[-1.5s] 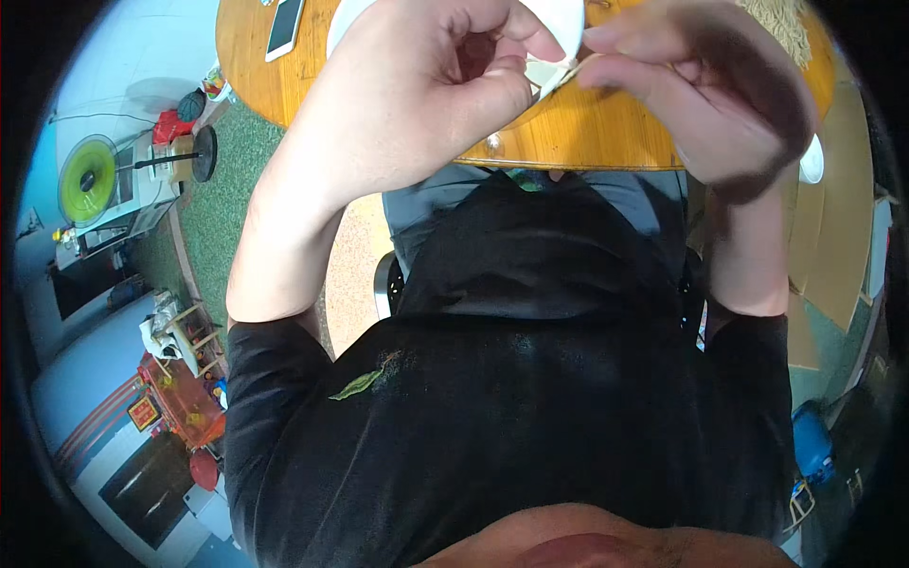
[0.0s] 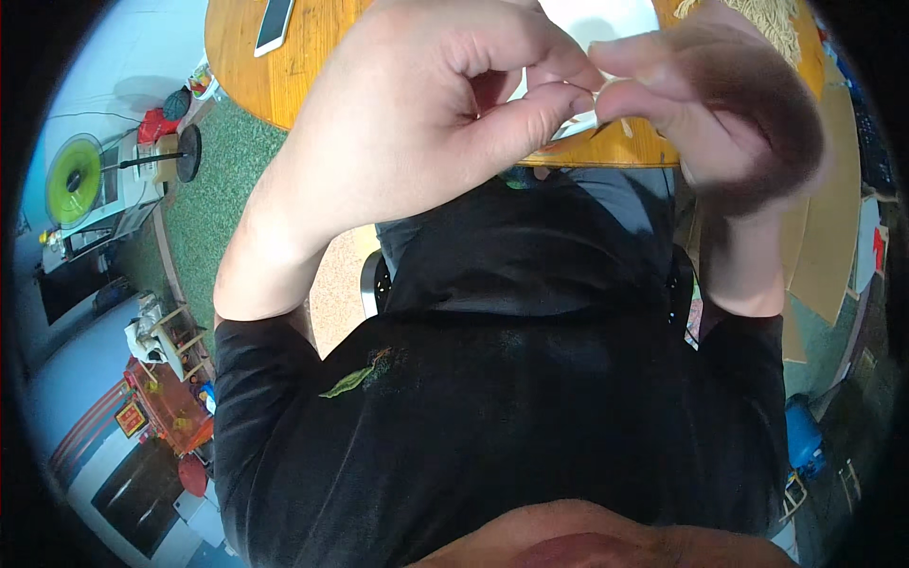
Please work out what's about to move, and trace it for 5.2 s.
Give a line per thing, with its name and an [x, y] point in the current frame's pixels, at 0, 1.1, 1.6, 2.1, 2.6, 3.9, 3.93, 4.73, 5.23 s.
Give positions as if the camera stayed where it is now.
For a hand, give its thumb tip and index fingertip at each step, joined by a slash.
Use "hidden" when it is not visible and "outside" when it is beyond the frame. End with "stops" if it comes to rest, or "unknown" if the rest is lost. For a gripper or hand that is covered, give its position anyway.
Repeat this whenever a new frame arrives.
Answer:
orange paper bucket with white interior: [561, 57] [546, 39] [559, 39] [553, 33] [540, 31] [620, 23] [599, 19] [582, 23] [600, 26]
piece of tan twine: [602, 91] [616, 71] [627, 69] [627, 59] [620, 51] [687, 86] [669, 79] [658, 73] [683, 88]
left hand: [580, 80]/[594, 64] [589, 76]/[595, 72] [635, 93]/[634, 97] [642, 90]/[637, 90] [611, 36]/[614, 53] [649, 26]/[662, 32] [629, 21]/[639, 23] [659, 72]/[671, 73] [667, 91]/[694, 91]
right hand: [616, 112]/[632, 75] [630, 100]/[646, 64] [638, 100]/[637, 77] [651, 87]/[657, 76] [656, 68]/[665, 64] [682, 76]/[673, 72] [701, 84]/[685, 77] [656, 108]/[650, 94] [687, 97]/[668, 83]

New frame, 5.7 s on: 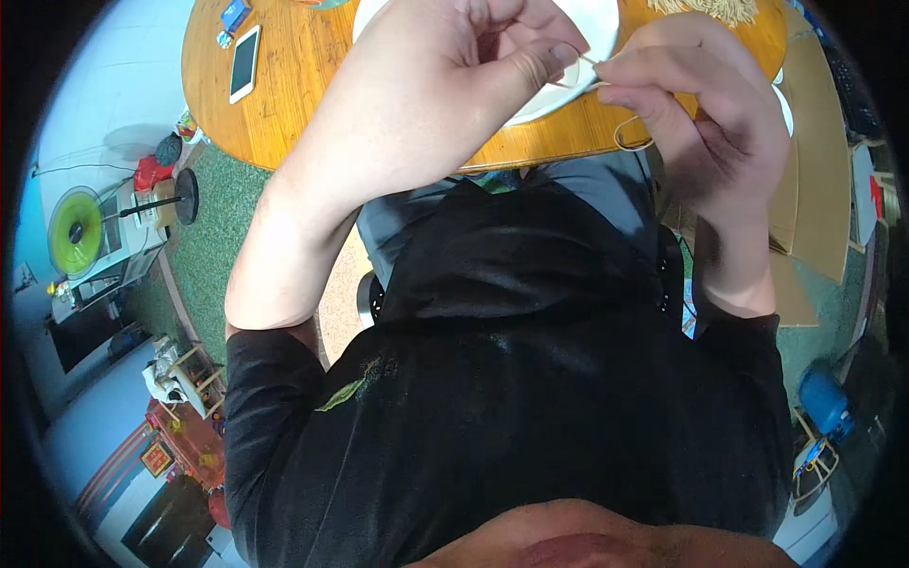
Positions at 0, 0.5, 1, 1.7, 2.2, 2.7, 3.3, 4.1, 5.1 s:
orange paper bucket with white interior: [497, 45] [503, 61] [501, 64] [505, 62] [509, 71] [508, 66] [513, 69] [521, 60] [535, 65]
piece of tan twine: [594, 68] [587, 88] [586, 90] [594, 92] [592, 96] [592, 80] [595, 81] [594, 71] [615, 110]
left hand: [573, 79]/[584, 73] [577, 91]/[575, 93] [568, 99]/[588, 93] [567, 100]/[582, 97] [562, 114]/[585, 103] [565, 97]/[590, 96] [576, 89]/[604, 90] [567, 67]/[601, 51] [590, 108]/[612, 68]
right hand: [616, 87]/[611, 68] [593, 71]/[595, 47] [584, 79]/[603, 63] [571, 66]/[582, 48] [596, 66]/[600, 42] [597, 110]/[611, 68] [609, 109]/[603, 95] [602, 100]/[612, 80] [613, 113]/[624, 96]

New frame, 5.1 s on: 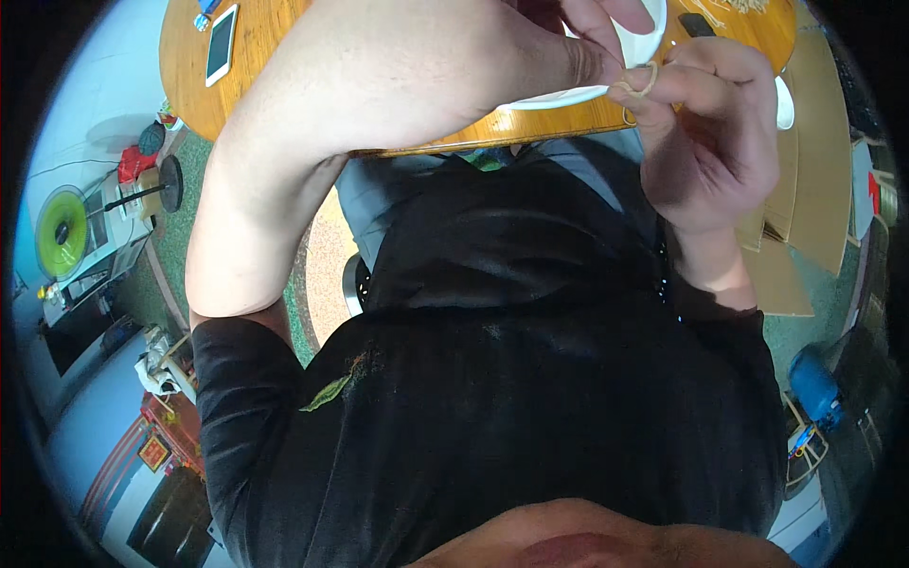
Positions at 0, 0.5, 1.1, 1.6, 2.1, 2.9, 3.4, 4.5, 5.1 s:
orange paper bucket with white interior: [540, 31] [530, 29] [517, 16] outside outside outside outside outside [482, 1]
piece of tan twine: [629, 85] [630, 63] [623, 81] [592, 34] [579, 32] [590, 32] [575, 27] outside outside
left hand: [604, 82]/[629, 39] [599, 56]/[624, 24] [528, 26]/[547, 3] [559, 48]/[572, 22] [577, 43]/[587, 17] [581, 26]/outside [561, 1]/outside outside unknown
right hand: [625, 89]/[640, 71] [657, 78]/[652, 50] [645, 102]/[629, 78] [614, 46]/[630, 12] [590, 65]/[596, 52] [572, 75]/[579, 57] [585, 72]/[587, 56] [629, 6]/outside [623, 10]/[621, 17]

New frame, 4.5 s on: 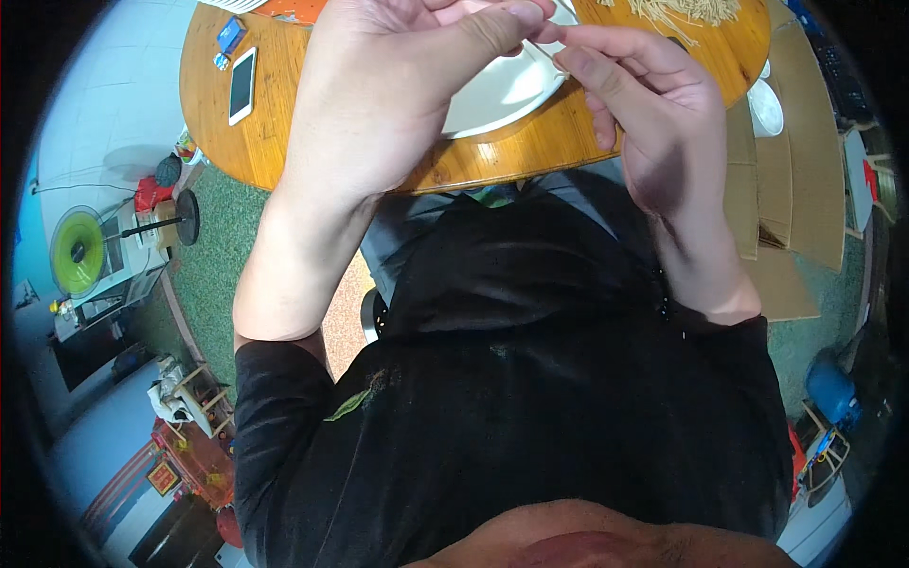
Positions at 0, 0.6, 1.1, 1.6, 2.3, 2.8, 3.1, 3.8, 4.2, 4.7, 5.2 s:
orange paper bucket with white interior: [469, 54] [464, 78] [469, 89] [480, 94] [477, 103] [482, 95] [478, 92] [486, 99] [477, 99] [475, 107] [482, 103]
piece of tan twine: [544, 51] [566, 53] [593, 73] [610, 72] [609, 74] [607, 76] [599, 78] [598, 94] [607, 85] [619, 107] [611, 116]
left hand: [521, 0]/outside [607, 9]/outside [577, 93]/[579, 47] [596, 90]/[593, 35] [580, 82]/[592, 21] [592, 90]/[577, 32] [581, 86]/[574, 33] [571, 94]/[575, 53] [583, 96]/[564, 50] [605, 119]/[618, 86] [600, 100]/[593, 93]
right hand: [582, 58]/[565, 40] [574, 66]/[575, 71] [602, 54]/[595, 60] [626, 72]/[613, 67] [630, 64]/[602, 54] [655, 103]/[644, 90] [613, 75]/[605, 63] [605, 95]/[614, 80] [608, 106]/[631, 95] [608, 97]/[626, 91] [604, 114]/[608, 106]

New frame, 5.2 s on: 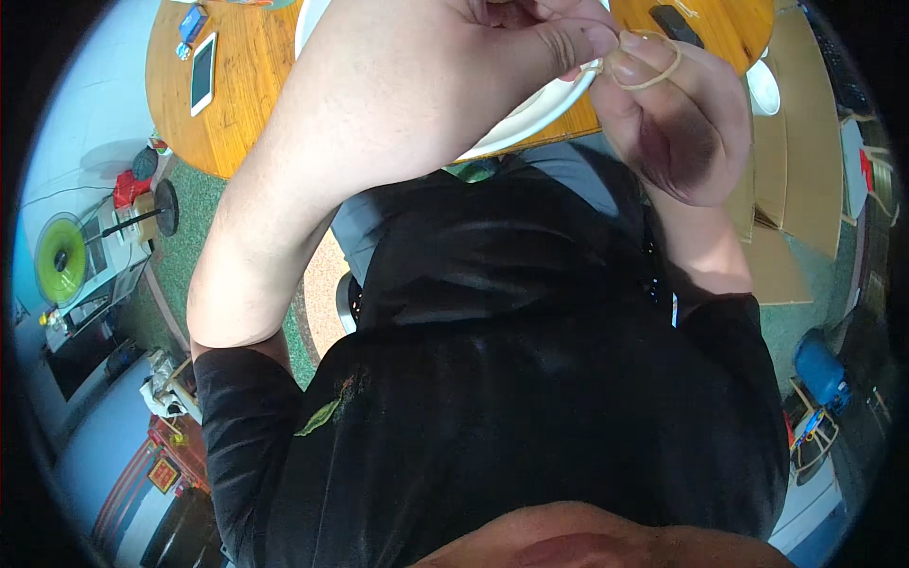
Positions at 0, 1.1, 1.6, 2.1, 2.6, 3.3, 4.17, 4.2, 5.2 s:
orange paper bucket with white interior: [454, 57] [455, 12] outside [429, 17] [307, 38] [308, 69] [234, 66] [225, 66] [270, 25]
piece of tan twine: [618, 74] [601, 86] [609, 115] [539, 186] [417, 123] [471, 115] outside outside [428, 17]
left hand: [606, 51]/[596, 43] [542, 51]/[564, 25] [552, 131]/[554, 114] [515, 148]/[523, 129] [334, 138]/[326, 142] [223, 134]/[213, 130] [318, 215]/[258, 71] [302, 219]/[242, 70] [350, 95]/[326, 58]
right hand: [606, 72]/[614, 62] [607, 90]/[630, 85] [606, 131]/[623, 123] [571, 176]/[572, 183] [488, 197]/[495, 163] [545, 108]/[545, 101] unknown

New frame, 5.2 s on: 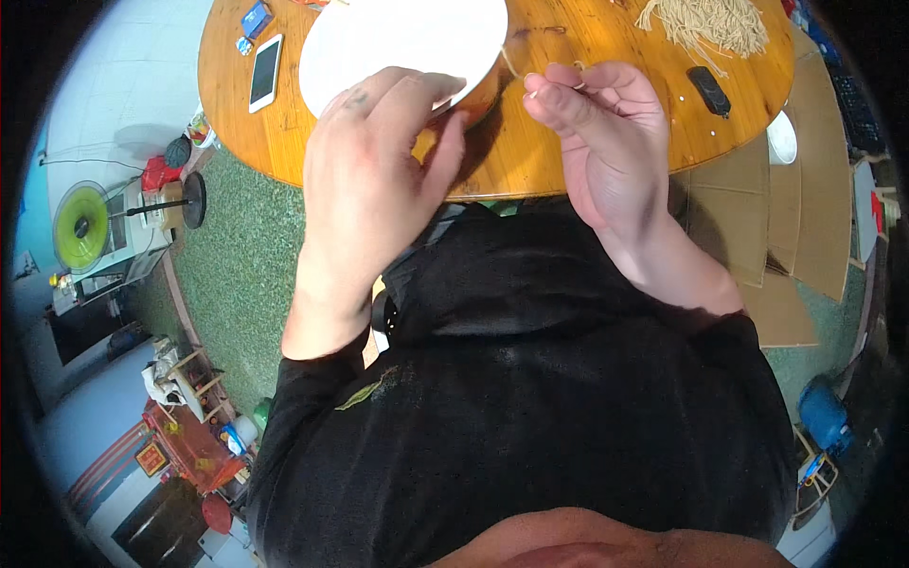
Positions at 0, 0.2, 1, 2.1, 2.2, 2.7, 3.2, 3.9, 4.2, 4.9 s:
orange paper bucket with white interior: [405, 50] [417, 56] [475, 35] [523, 40] [531, 46] [541, 62] [545, 62] [572, 60] [533, 30] [539, 11]
piece of tan twine: [523, 75] [550, 66] [564, 138] [599, 78] [606, 79] [605, 87] [595, 92] [631, 87] [608, 60] [614, 40]
left hand: [457, 121]/[449, 89] [498, 144]/[474, 86] [529, 154]/[538, 132] [540, 45]/[560, 33] [548, 52]/[565, 37] [573, 76]/[584, 61] [573, 91]/[582, 82] [621, 82]/[632, 88] [580, 29]/[595, 37] [591, 20]/[596, 23]
right hand: [564, 96]/[583, 72] [562, 100]/[578, 87] [556, 182]/[583, 137] [614, 97]/[624, 104] [617, 93]/[628, 101] [611, 93]/[621, 104] [603, 102]/[615, 110] [636, 119]/[652, 126] [644, 96]/[651, 109] [630, 65]/[647, 51]

